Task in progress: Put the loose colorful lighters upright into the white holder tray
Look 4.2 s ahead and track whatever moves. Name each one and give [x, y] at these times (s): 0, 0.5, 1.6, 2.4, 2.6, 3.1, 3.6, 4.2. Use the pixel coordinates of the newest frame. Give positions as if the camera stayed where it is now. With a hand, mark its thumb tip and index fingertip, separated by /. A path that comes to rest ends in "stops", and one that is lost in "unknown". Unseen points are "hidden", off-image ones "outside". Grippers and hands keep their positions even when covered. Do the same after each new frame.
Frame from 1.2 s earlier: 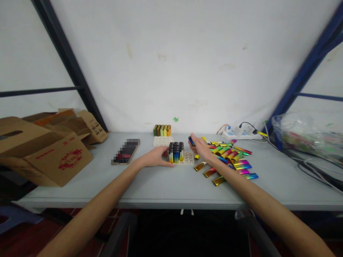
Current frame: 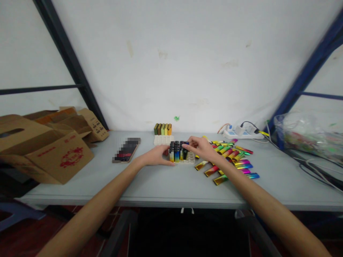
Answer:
orange-gold lighter: [206, 138] [206, 138] [198, 139] [193, 140] [195, 143] [193, 144] [187, 148] [187, 148]
right hand: [183, 147]/[188, 149] [181, 160]/[187, 158] [196, 138]/[195, 134] [192, 133]/[192, 144] [192, 136]/[198, 145] [190, 135]/[187, 142] [186, 143]/[188, 141] [186, 147]/[187, 144]

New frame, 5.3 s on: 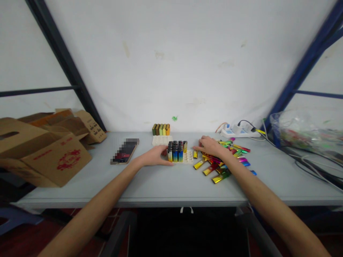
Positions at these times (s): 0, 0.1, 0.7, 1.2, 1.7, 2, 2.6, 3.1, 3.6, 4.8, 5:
yellow-gold lighter: [195, 153] [194, 154] [196, 142] [197, 136] [195, 138] [193, 138] [186, 150] stops
right hand: [193, 148]/[200, 148] [191, 148]/[198, 149] [192, 136]/[193, 137] [193, 132]/[198, 142] [189, 136]/[195, 144] [187, 137]/[191, 142] [184, 148]/[189, 150] [183, 148]/[189, 149] [182, 149]/[189, 152] [211, 146]/[220, 144] [210, 145]/[214, 141]

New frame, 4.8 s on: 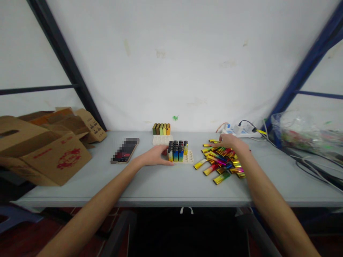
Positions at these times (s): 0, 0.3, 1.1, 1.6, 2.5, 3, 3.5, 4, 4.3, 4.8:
green and gold lighter: hidden [212, 142] [196, 145] [196, 139] [194, 142] [194, 140] [195, 136] [188, 151] stops
right hand: [211, 146]/[220, 144] [210, 145]/[215, 141] [191, 138]/[188, 137] [193, 130]/[191, 134] [189, 137]/[195, 145] [189, 140]/[194, 147] [190, 134]/[191, 139] [186, 146]/[191, 149] [185, 150]/[192, 152] [185, 151]/[192, 152]

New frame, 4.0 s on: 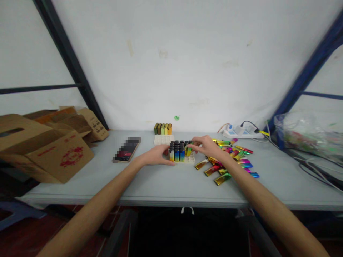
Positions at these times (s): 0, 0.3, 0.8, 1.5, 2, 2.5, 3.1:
shiny gold lighter: [202, 164] [202, 164] [202, 164] [202, 164] [197, 160] [194, 153] [192, 146]
right hand: [187, 146]/[193, 149] [187, 150]/[193, 152] [186, 151]/[193, 152] [205, 164]/[201, 159] [200, 159]/[198, 157] [195, 152]/[192, 148] [193, 141]/[193, 140]

